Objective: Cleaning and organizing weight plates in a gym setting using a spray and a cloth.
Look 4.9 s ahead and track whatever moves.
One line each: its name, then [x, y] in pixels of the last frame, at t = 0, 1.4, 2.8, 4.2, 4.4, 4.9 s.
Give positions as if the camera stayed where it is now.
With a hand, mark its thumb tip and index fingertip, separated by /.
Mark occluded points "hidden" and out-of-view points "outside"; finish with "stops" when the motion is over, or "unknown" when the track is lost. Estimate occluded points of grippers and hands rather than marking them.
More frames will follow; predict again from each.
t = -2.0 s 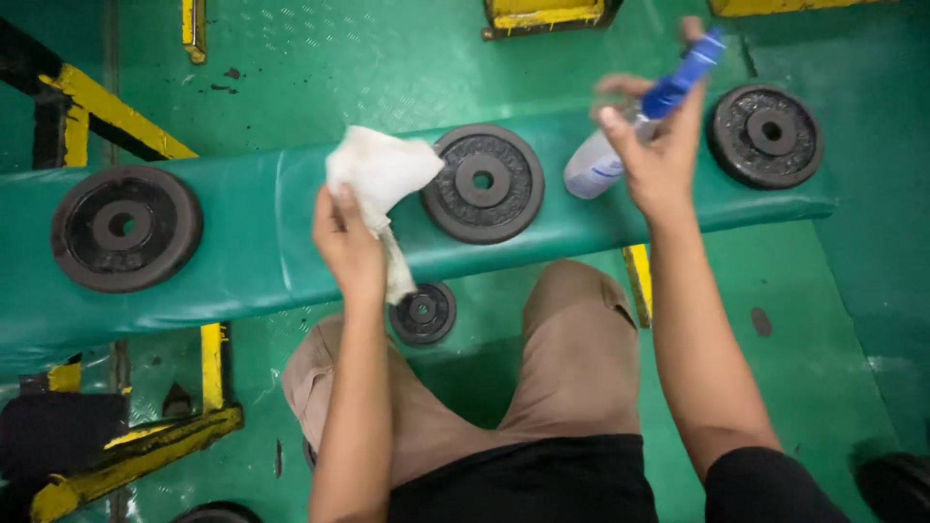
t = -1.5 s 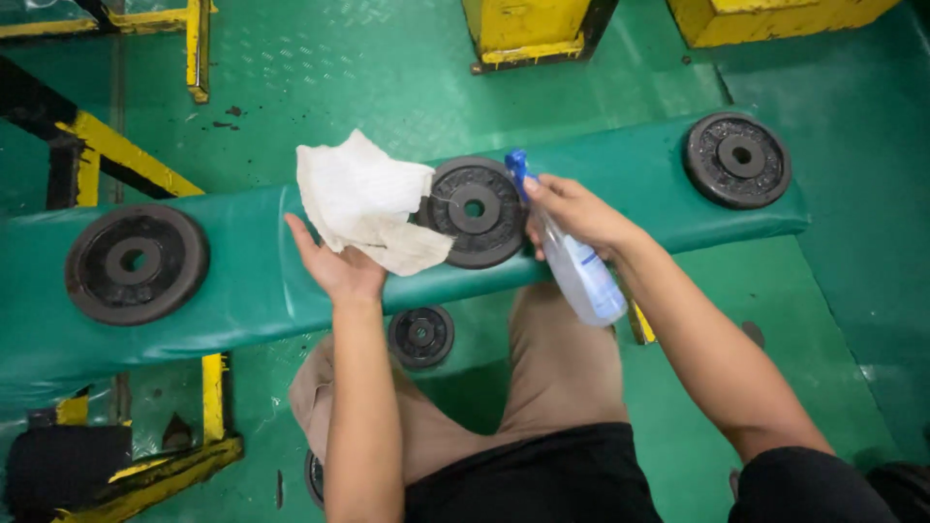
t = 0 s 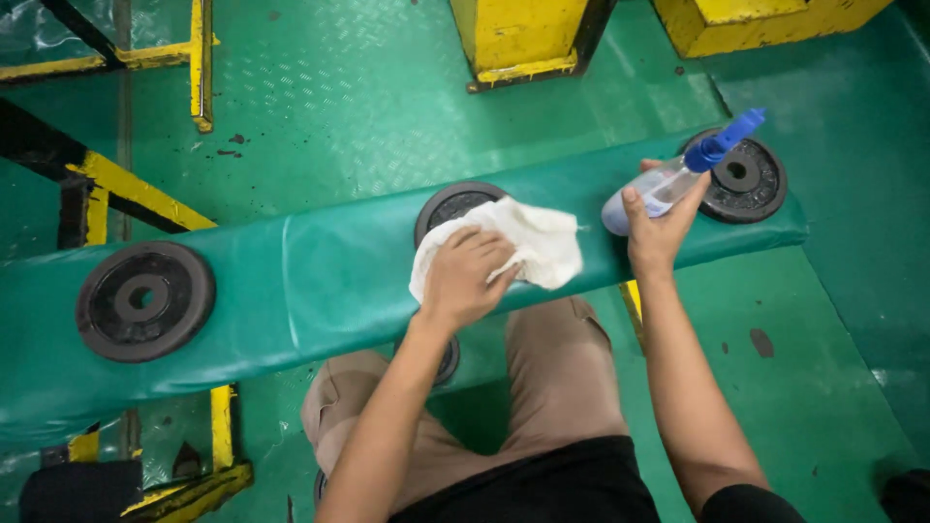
white cloth: [516, 244] [473, 211] [478, 234] [488, 220] [461, 216] [513, 226]
left hand: [520, 269]/[513, 253] [431, 229]/[419, 209] [415, 228]/[417, 210] [417, 215]/[411, 216] [409, 213]/[411, 216] [401, 211]/[411, 214]
right hand: [625, 191]/[702, 159] [476, 239]/[472, 198] [517, 255]/[515, 216] [442, 266]/[460, 195] [436, 278]/[421, 228] [489, 267]/[503, 201]

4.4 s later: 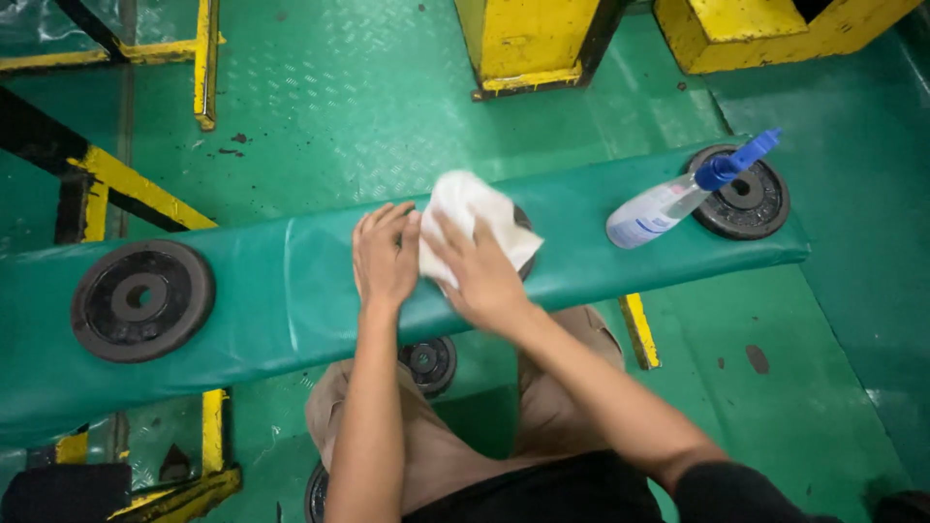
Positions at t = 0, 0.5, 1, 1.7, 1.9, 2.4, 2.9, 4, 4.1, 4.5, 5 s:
white cloth: [471, 221] [526, 233] [498, 237] [495, 225] [504, 231] [485, 224] [472, 227] [553, 232] [556, 242] [508, 289] [457, 233]
left hand: [419, 216]/[419, 220] [411, 215]/[419, 217] [424, 217]/[418, 212] [435, 226]/[427, 221] [435, 228]/[426, 221] [435, 228]/[424, 219] [434, 227]/[424, 219] [445, 232]/[430, 216] [444, 230]/[429, 215] [407, 276]/[418, 274] [469, 253]/[436, 216]
right hand: [443, 283]/[430, 232] [500, 273]/[516, 208] [458, 274]/[474, 240] [478, 247]/[494, 203] [495, 274]/[508, 234] [467, 246]/[477, 201] [452, 246]/[466, 211] [517, 244]/[524, 225] [527, 265]/[533, 248] [523, 328]/[505, 282] [524, 223]/[525, 192]

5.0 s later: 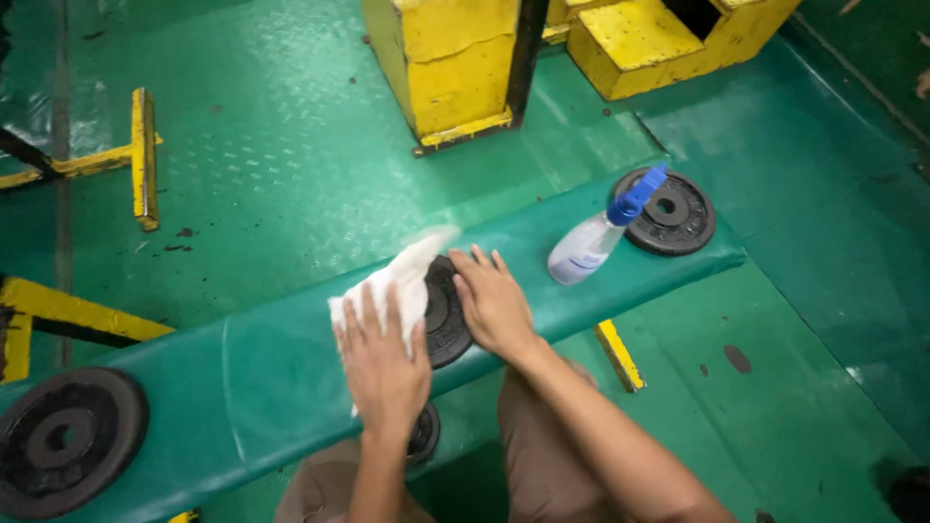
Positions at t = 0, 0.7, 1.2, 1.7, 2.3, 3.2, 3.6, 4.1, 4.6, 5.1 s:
white cloth: [389, 302] [414, 292] [423, 324] [438, 328] [438, 309] [441, 299] [504, 366] hidden hidden hidden
black weight plate: [427, 309] [427, 309] [427, 309] [427, 309] [432, 309] [410, 341] [446, 424] outside hidden hidden
left hand: [405, 320]/[365, 290] [436, 297]/[412, 254] [435, 356]/[420, 311] [479, 339]/[478, 302] [401, 291]/[385, 268] [384, 325]/[388, 323] [371, 398]/[385, 391] outside outside unknown
right hand: [457, 279]/[453, 249] [465, 277]/[457, 250] [466, 276]/[459, 250] [484, 267]/[488, 231] [512, 269]/[491, 250] [458, 330]/[466, 284] [490, 390]/[489, 361] unknown

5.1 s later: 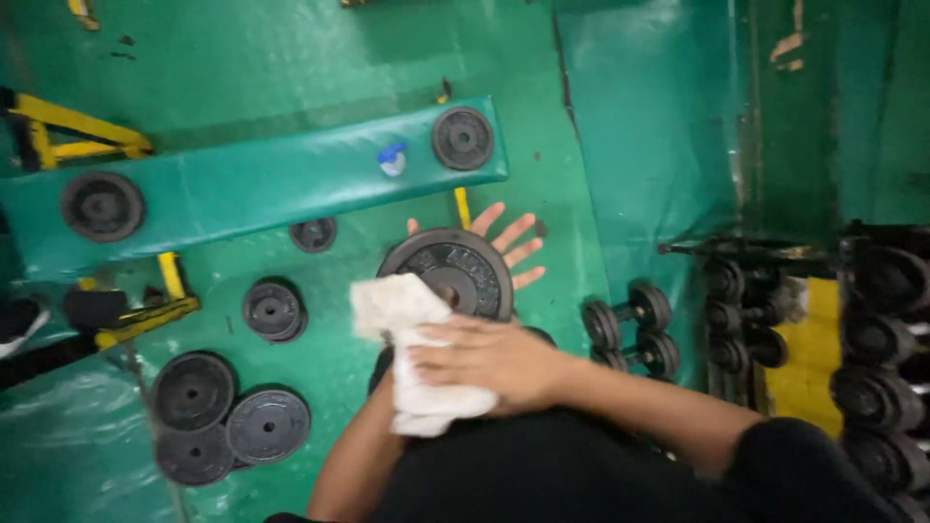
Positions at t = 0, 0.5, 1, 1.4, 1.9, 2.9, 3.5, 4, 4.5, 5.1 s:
white cloth: [417, 353] [392, 308] [484, 250] [539, 200] [550, 246] [607, 121] [557, 116] [534, 15] outside [343, 128]
clear spray bottle with blue trigger: [392, 160] [392, 160] [392, 160] [392, 160] [392, 160] [392, 160] [392, 160] [360, 153] [286, 178] [281, 171]
black weight plate: [446, 291] [422, 254] [508, 214] [569, 209] [575, 244] [643, 177] [584, 160] [564, 51] [452, 33] [369, 163]
left hand: [413, 221]/[504, 206] [400, 184]/[482, 163] [474, 152]/[541, 111] [535, 157]/[569, 100] [521, 202]/[544, 139] [575, 181]/[572, 165] [500, 174]/[483, 197] [364, 149]/[342, 164] [283, 161]/[274, 189] [360, 184]/[362, 211]
right hand: [470, 389]/[423, 351] [437, 346]/[390, 301] [535, 293]/[480, 258] [576, 232]/[527, 196] [588, 268]/[543, 252] [615, 120]/[595, 128] [570, 133]/[537, 132] [542, 28]/[526, 32] [441, 10]/[408, 1] [360, 131]/[351, 129]

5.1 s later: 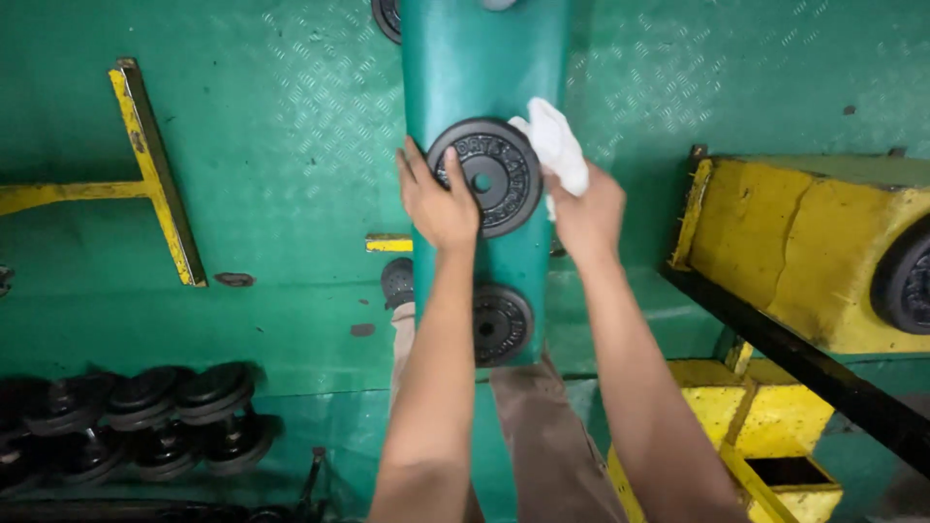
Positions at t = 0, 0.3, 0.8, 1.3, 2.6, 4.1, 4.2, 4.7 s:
white cloth: [554, 148] [654, 174] [542, 129] [534, 159] [521, 183] [453, 195] [453, 177] [454, 215]
left hand: [451, 149]/[404, 136] [446, 157]/[406, 139] [426, 157]/[406, 157] [426, 153]/[406, 156] [427, 153]/[407, 157] [492, 219]/[451, 178] [494, 207]/[461, 162] [447, 248]/[450, 211]
right hand: [541, 178]/[549, 161] [634, 205]/[665, 178] [487, 151]/[521, 105] [497, 242]/[496, 194] [501, 243]/[484, 208] [519, 155]/[533, 123] [522, 147]/[532, 116] [524, 144]/[554, 113]

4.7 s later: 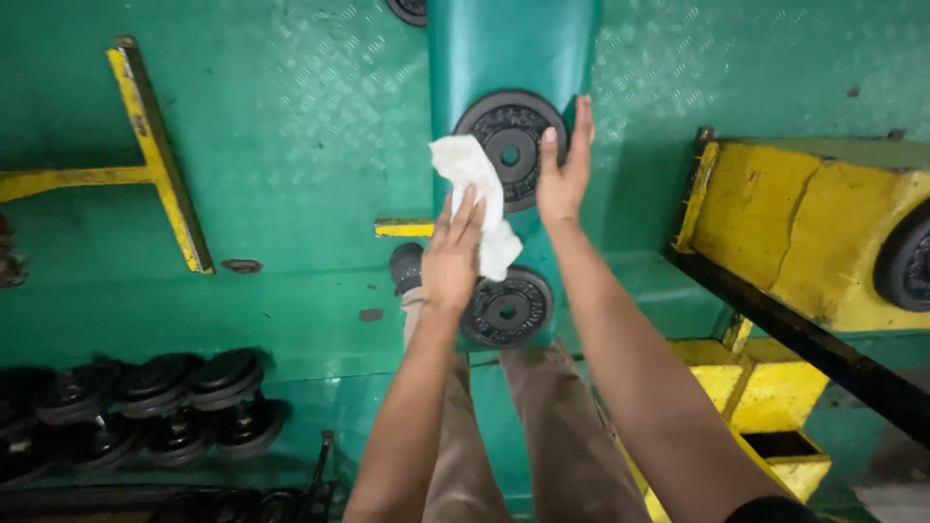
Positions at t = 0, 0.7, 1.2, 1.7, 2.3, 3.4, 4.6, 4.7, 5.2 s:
white cloth: [477, 200] [416, 396] [450, 404] [473, 410] [487, 381] [461, 382] outside outside outside
black weight plate: [510, 153] [572, 176] [580, 310] [524, 334] [510, 320] [468, 353] outside outside outside
black weight plate: [507, 308] [507, 308] [507, 308] [507, 308] hidden [482, 336] outside outside outside
left hand: [469, 233]/[472, 196] [397, 354]/[390, 365] [446, 356]/[438, 359] [488, 357]/[453, 341] [482, 329]/[452, 322] [420, 324]/[440, 317] outside outside outside
right hand: [549, 129]/[579, 98] [611, 190]/[609, 187] [615, 317]/[612, 305] [558, 327]/[560, 310] [542, 298]/[559, 288] [469, 369]/[505, 344] outside outside outside

